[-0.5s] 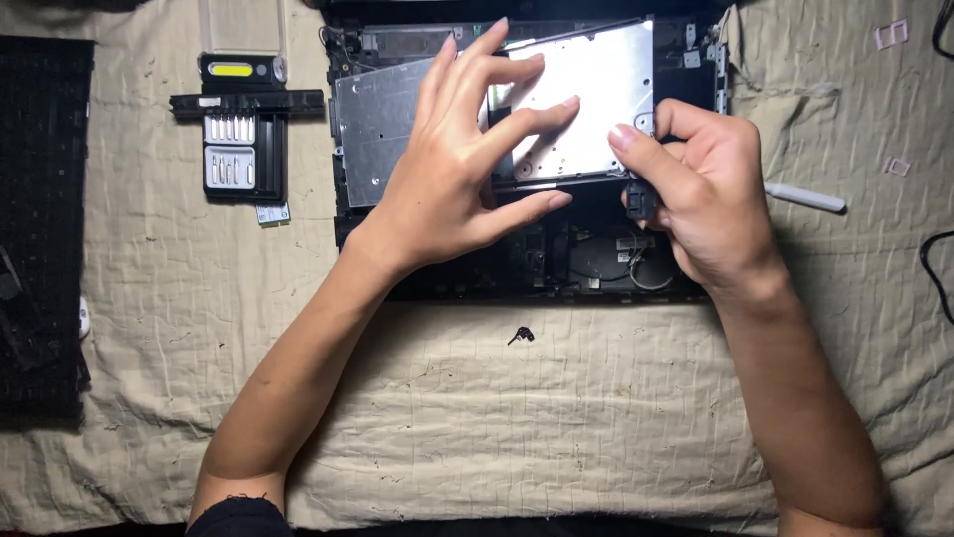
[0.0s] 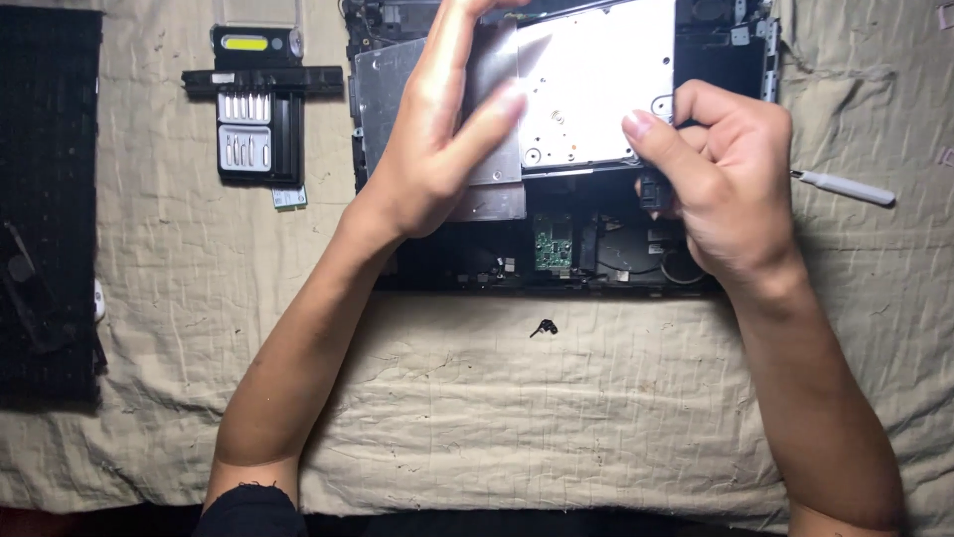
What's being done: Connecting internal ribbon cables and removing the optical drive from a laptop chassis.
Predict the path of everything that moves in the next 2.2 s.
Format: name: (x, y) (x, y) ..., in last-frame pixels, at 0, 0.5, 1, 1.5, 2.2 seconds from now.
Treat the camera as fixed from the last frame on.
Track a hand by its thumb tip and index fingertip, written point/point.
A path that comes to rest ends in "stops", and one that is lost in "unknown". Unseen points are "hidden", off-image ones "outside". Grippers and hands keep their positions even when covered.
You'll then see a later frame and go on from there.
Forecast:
silver optical drive: (517, 104) (511, 110) (495, 119) (527, 81) (588, 78)
left hand: (510, 100)/outside (516, 159)/(599, 41) (518, 132)/outside (370, 9)/(353, 32) (484, 63)/(471, 2)
right hand: (627, 114)/(669, 163) (610, 123)/(647, 167) (592, 138)/(625, 176) (696, 86)/(706, 132) (715, 118)/(717, 152)

